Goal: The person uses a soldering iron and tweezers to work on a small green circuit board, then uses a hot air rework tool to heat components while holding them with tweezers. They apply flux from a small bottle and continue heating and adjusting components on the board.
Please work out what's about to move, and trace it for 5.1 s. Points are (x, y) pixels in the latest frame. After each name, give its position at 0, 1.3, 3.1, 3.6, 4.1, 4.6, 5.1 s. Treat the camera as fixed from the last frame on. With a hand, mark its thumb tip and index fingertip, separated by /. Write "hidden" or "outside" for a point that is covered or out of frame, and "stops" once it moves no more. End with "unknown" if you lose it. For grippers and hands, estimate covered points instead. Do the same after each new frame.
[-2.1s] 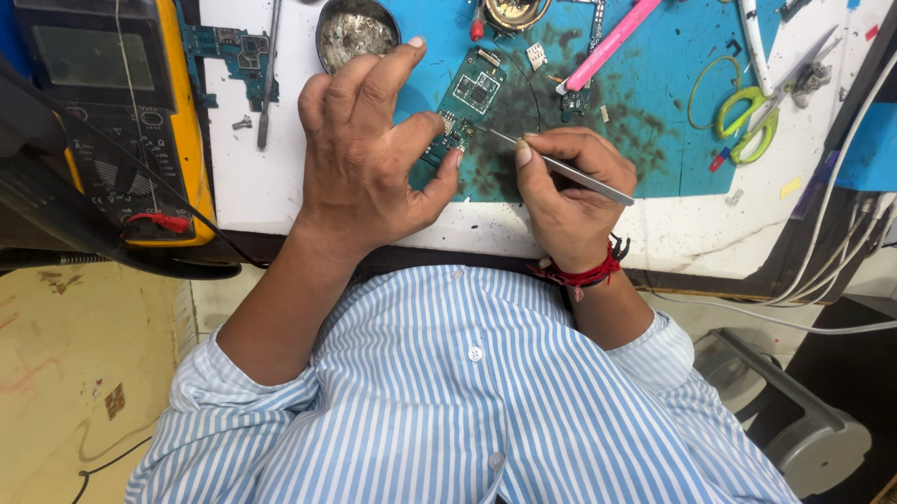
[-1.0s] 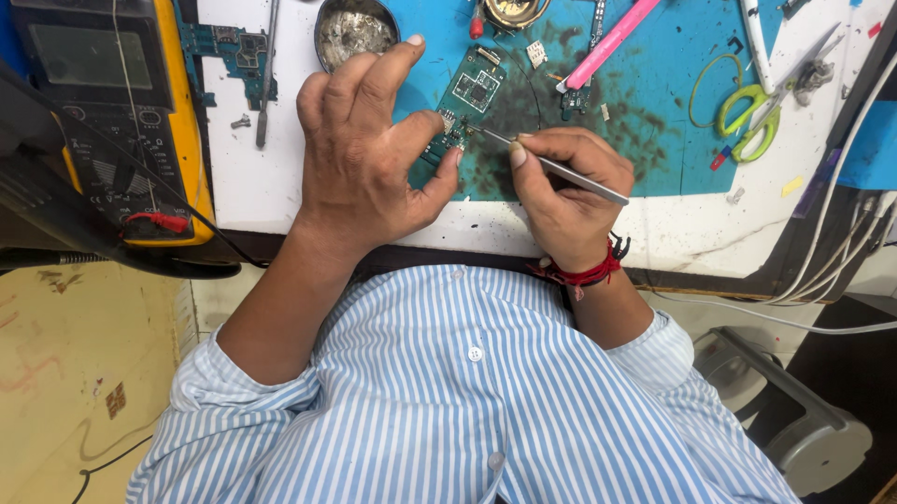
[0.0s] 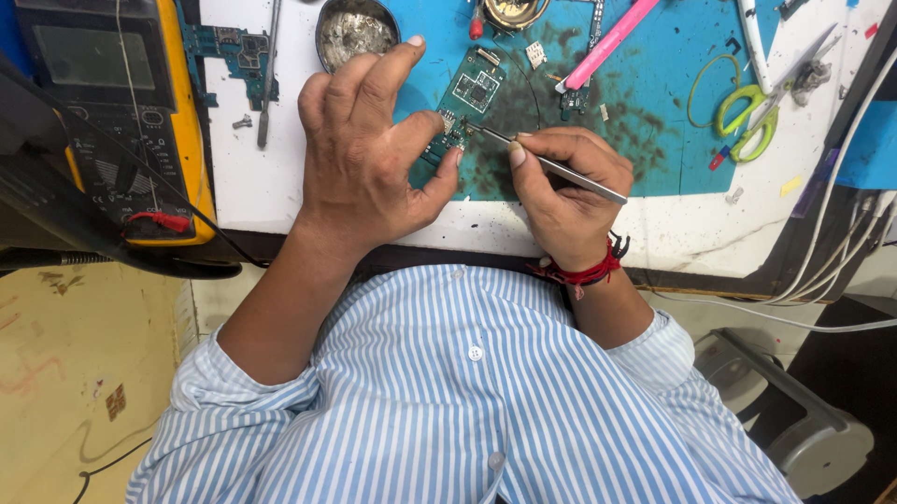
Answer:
metal tweezers: (549, 164) (564, 153) (644, 163) (570, 176) (552, 183) stops
black and yellow hot air gun: (29, 175) (29, 175) (224, 173) (324, 34) (334, 41) (341, 46) (345, 50)
left hand: (447, 155)/(427, 136) (291, 228)/(266, 211) (168, 173)/(210, 119) outside/(333, 12) outside/(396, 9) outside/(394, 25) outside/(393, 24)
right hand: (521, 148)/(525, 137) (543, 138)/(548, 122) (665, 225)/(655, 108) (551, 175)/(559, 140) (535, 173)/(545, 160) (533, 175)/(544, 163) (529, 176)/(539, 165)

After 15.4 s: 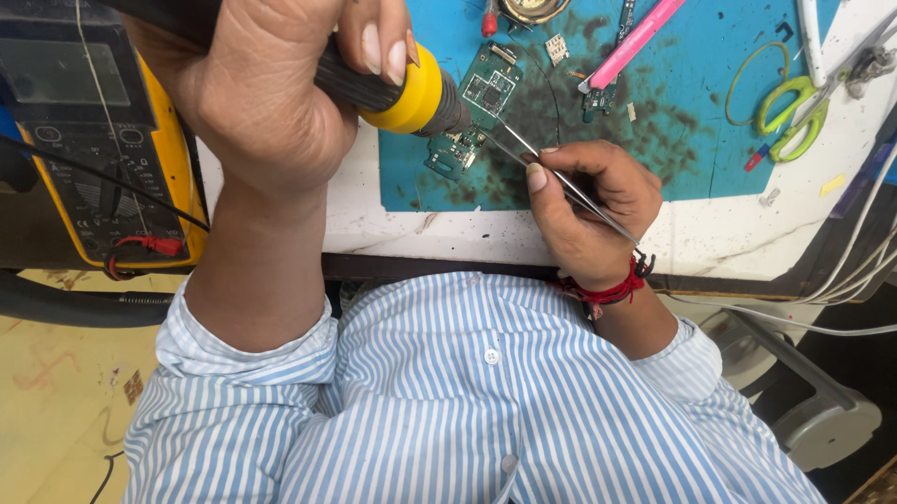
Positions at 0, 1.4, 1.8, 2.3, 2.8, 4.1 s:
metal tweezers: (558, 178) (570, 171) (571, 166) (577, 164) (613, 164) (591, 168)
black and yellow hot air gun: (311, 64) outside (21, 239) stops
left hand: outside/(386, 6) outside/(26, 200) (15, 307)/(140, 235) unknown
right hand: (538, 168)/(553, 157) (551, 157)/(556, 147) (555, 155)/(562, 144) (558, 150)/(566, 138) (606, 163)/(599, 118) (560, 153)/(572, 128)

